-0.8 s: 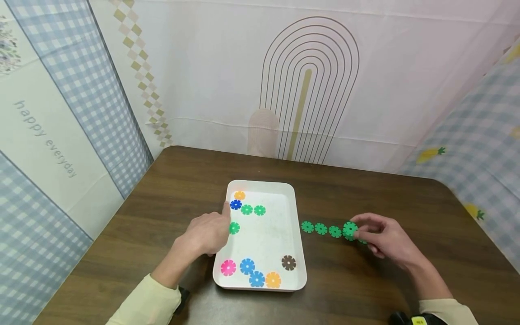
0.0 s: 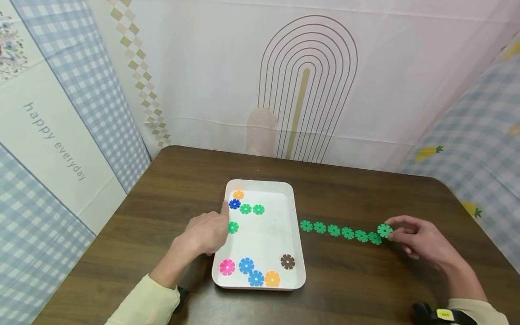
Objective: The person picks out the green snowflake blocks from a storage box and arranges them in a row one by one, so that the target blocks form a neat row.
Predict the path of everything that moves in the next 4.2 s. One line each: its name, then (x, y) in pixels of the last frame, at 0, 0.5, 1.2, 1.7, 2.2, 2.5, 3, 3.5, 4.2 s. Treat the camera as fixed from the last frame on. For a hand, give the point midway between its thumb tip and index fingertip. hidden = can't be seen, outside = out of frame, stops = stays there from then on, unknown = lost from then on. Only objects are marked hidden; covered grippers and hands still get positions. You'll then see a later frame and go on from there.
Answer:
green snowflake block: (384, 231) (389, 238) stops
right hand: (386, 229) (392, 237) (395, 231) (359, 201) (297, 203) (279, 204) (265, 208) (262, 208) (261, 211)

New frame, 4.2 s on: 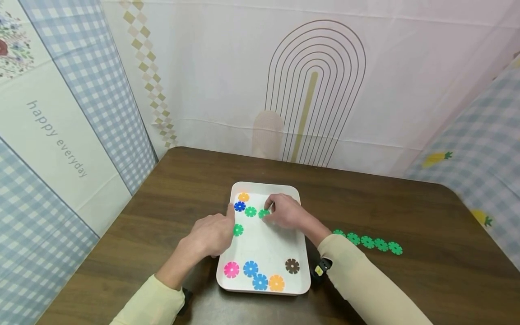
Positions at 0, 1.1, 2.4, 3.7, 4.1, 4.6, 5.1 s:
green snowflake block: (264, 214) (269, 210) (327, 221) (368, 230) (389, 230) (406, 237) (411, 242)
right hand: (266, 214) (272, 211) (330, 220) (369, 227) (389, 228) (405, 235) (412, 241)

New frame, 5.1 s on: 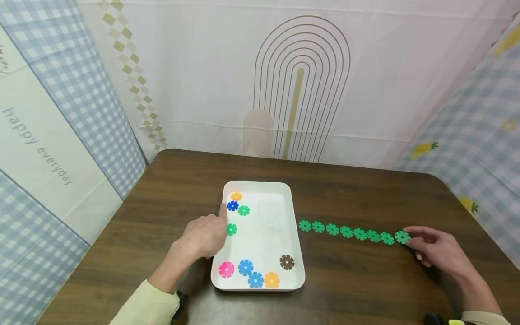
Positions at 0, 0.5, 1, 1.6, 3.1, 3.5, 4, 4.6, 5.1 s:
right hand: (404, 236) (403, 237) (403, 228) (332, 194) (252, 204) (247, 207) (246, 210) (247, 211) (248, 206)

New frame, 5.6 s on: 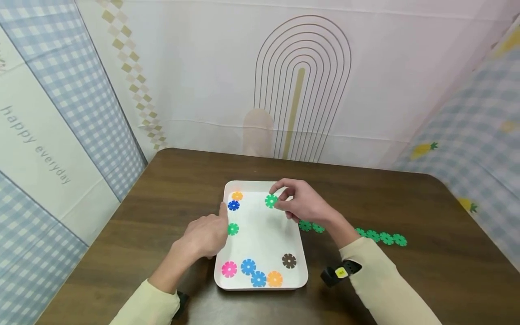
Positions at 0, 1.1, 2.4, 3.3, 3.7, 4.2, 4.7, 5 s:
green snowflake block: (271, 201) (359, 223) (415, 238) stops
right hand: (275, 201) (359, 221) (415, 235) (420, 238) (424, 231) (374, 185) (275, 201) (249, 213)

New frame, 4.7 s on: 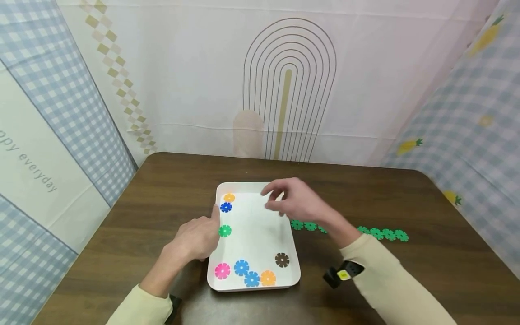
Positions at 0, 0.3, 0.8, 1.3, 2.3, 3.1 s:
green snowflake block: (225, 231) (225, 231) (225, 231) (224, 230) (258, 201) (322, 206)
right hand: (266, 202) (241, 214) (228, 226) (227, 230) (260, 200) (325, 204)

